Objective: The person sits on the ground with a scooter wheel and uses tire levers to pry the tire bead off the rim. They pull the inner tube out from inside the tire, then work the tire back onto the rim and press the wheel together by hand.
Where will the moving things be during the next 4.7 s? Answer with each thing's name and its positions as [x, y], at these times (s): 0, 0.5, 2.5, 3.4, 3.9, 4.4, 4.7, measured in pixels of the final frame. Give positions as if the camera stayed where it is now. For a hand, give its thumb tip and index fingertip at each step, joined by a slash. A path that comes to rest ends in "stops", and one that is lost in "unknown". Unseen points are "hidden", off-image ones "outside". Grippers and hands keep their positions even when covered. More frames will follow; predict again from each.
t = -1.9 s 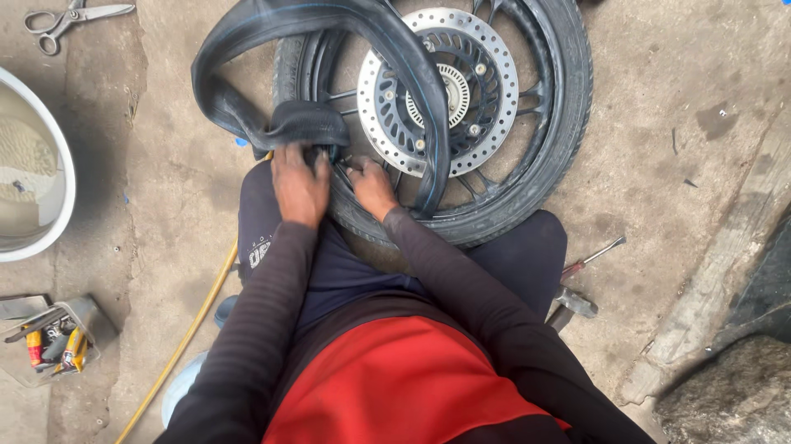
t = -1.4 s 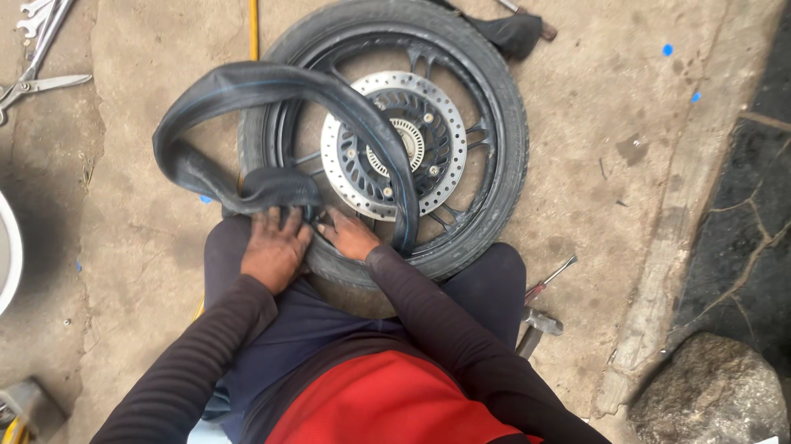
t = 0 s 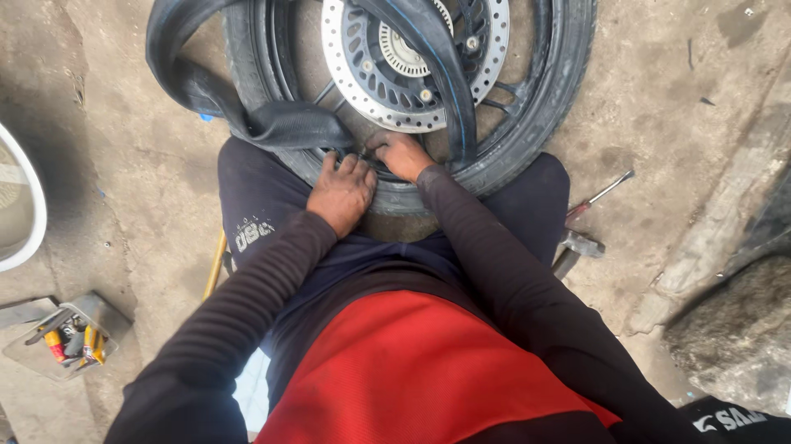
black rubber inner tube: [303, 86] [297, 94] [299, 73] [308, 82] [307, 89] [321, 53] [321, 45]
left hand: [359, 198]/[367, 173] [368, 194]/[371, 173] [453, 107]/[441, 65] [340, 206]/[354, 164] [351, 203]/[354, 165] [353, 195]/[359, 154] [355, 191]/[367, 143]
right hand: [373, 151]/[363, 142] [369, 146]/[363, 142] [505, 176]/[486, 120] [362, 201]/[378, 147] [355, 206]/[373, 155] [356, 201]/[373, 148] [357, 200]/[371, 137]

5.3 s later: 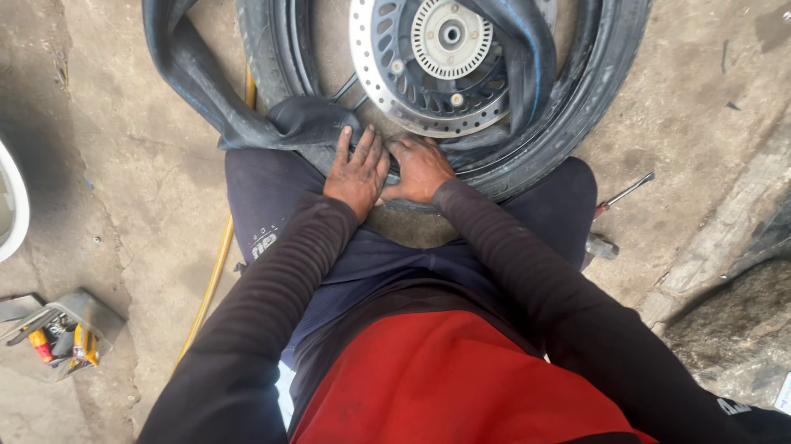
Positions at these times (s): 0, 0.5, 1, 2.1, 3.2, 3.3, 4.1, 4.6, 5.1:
black wheel with tire and brake disc: [445, 39] [446, 42] [434, 43] hidden outside outside outside outside outside
black rubber inner tube: [328, 80] [327, 78] [338, 60] hidden hidden hidden hidden [409, 24] hidden
red-handled flat screwdriver lever: [624, 192] [624, 192] [624, 192] [624, 192] hidden hidden outside outside outside
left hand: [376, 195]/[384, 146] [379, 194]/[377, 143] [371, 178]/[379, 146] unknown
right hand: [381, 201]/[391, 143] [383, 201]/[391, 145] [379, 214]/[388, 157] [744, 117]/[780, 126] outside outside outside outside outside

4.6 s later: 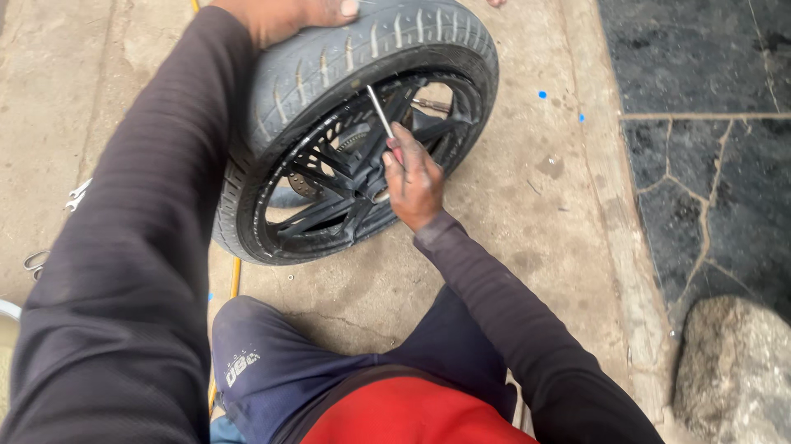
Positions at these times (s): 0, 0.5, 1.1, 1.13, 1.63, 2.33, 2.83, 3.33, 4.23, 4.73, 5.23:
black wheel with tire and brake disc: [358, 138] [359, 140] [363, 151] [363, 154] [373, 186] [358, 159] [362, 156] [366, 159] [368, 165] [403, 190] [469, 265]
black rubber inner tube: [287, 195] hidden hidden hidden hidden hidden hidden hidden hidden [268, 179] [425, 231]
red-handled flat screwdriver lever: [387, 127] [382, 148] [387, 183] [387, 189] hidden hidden [522, 285] stops
left hand: [351, 14]/[335, 19] [355, 36]/[358, 56] [347, 59]/[368, 89] [347, 65]/[367, 93] [364, 130]/[383, 158] [350, 62]/[363, 72] [350, 66]/[349, 79] [326, 212]/[316, 75] [331, 210]/[318, 82] [290, 208]/[257, 128] [305, 271]/[334, 271]
right hand: [388, 155]/[396, 123] [368, 171]/[389, 143] [371, 196]/[388, 176] [372, 198]/[388, 180] [444, 223]/[440, 215] [531, 289]/[537, 289] [402, 170]/[362, 154] [348, 190]/[330, 164] [382, 180]/[362, 170] [497, 216]/[486, 212] [691, 267]/[668, 241]

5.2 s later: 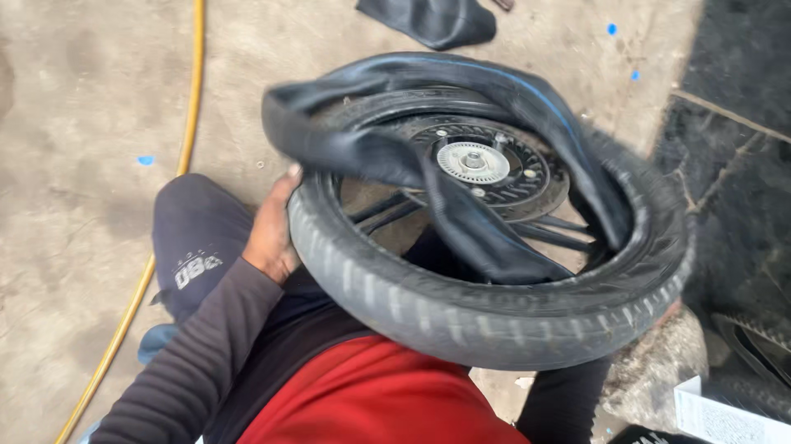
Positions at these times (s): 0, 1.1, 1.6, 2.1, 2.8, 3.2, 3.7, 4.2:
black wheel with tire and brake disc: [488, 216] [425, 138] [365, 93] [366, 114] stops
black rubber inner tube: [451, 160] [464, 112] [411, 107] [407, 147] [439, 179] [430, 169] [439, 181] [433, 159]
left hand: [296, 167]/[327, 173] [264, 97]/[302, 91] [173, 94]/[227, 83] [210, 118]/[230, 115] [242, 142]/[194, 114] [383, 153]/[384, 101] [396, 154]/[383, 99] [402, 151]/[385, 94]
right hand: [699, 284]/[685, 250] [525, 283]/[541, 246] [326, 252]/[342, 218] [287, 152]/[294, 158] [400, 256]/[389, 257] [388, 209]/[377, 205] [413, 261]/[400, 264] [347, 251]/[354, 227]

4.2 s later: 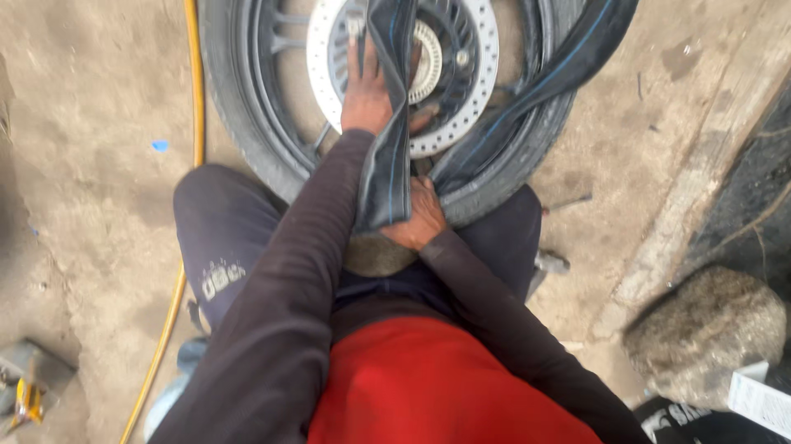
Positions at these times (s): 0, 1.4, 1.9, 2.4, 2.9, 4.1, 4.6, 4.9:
black wheel with tire and brake disc: [393, 67] [388, 61] [389, 58] [400, 60] outside outside outside outside
black rubber inner tube: [476, 99] [778, 84] [778, 84] [778, 84] [778, 84] [778, 84] [778, 84] hidden
left hand: [438, 111]/[418, 38] [428, 109]/[411, 39] [238, 120]/[252, 120] [195, 79]/[230, 51] outside outside outside outside
right hand: [378, 225]/[385, 195] [416, 201]/[415, 182] [345, 219]/[363, 189] [344, 167]/[368, 162] outside [383, 93]/outside outside outside

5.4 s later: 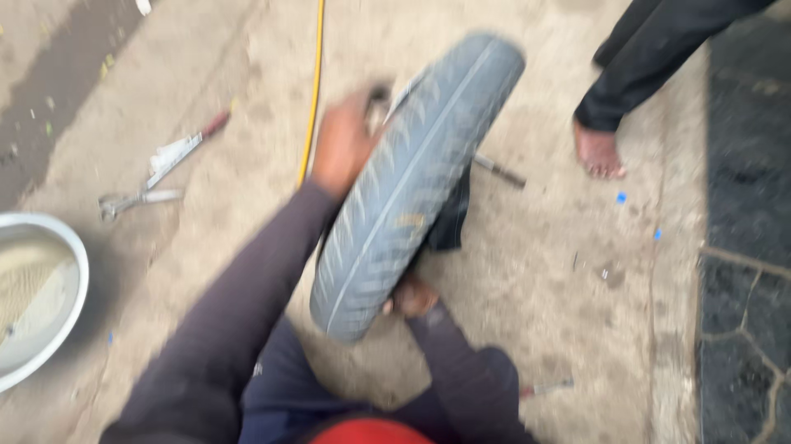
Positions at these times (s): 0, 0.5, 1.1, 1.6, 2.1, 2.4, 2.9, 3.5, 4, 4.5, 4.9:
black wheel with tire and brake disc: [414, 185] [386, 207] [395, 178] [416, 196] [399, 210] [410, 175] stops
left hand: [385, 125]/[376, 105] [338, 167]/[358, 171] [369, 108]/[357, 108] [370, 199]/[366, 177] [366, 153]/[375, 147] [384, 107]/[378, 106] [395, 103]/[384, 105] [403, 104]/[386, 114] [396, 106]/[382, 112] [380, 102]/[364, 110] [381, 102]/[368, 107]
right hand: [380, 303]/[354, 263] [430, 190]/[394, 180] [409, 213]/[374, 192] [417, 268]/[390, 246] [476, 134]/[439, 116] [470, 166]/[426, 137] [489, 185]/[424, 152] [473, 180]/[435, 155] [456, 190]/[412, 171] [440, 207]/[394, 178] [440, 202]/[395, 183]

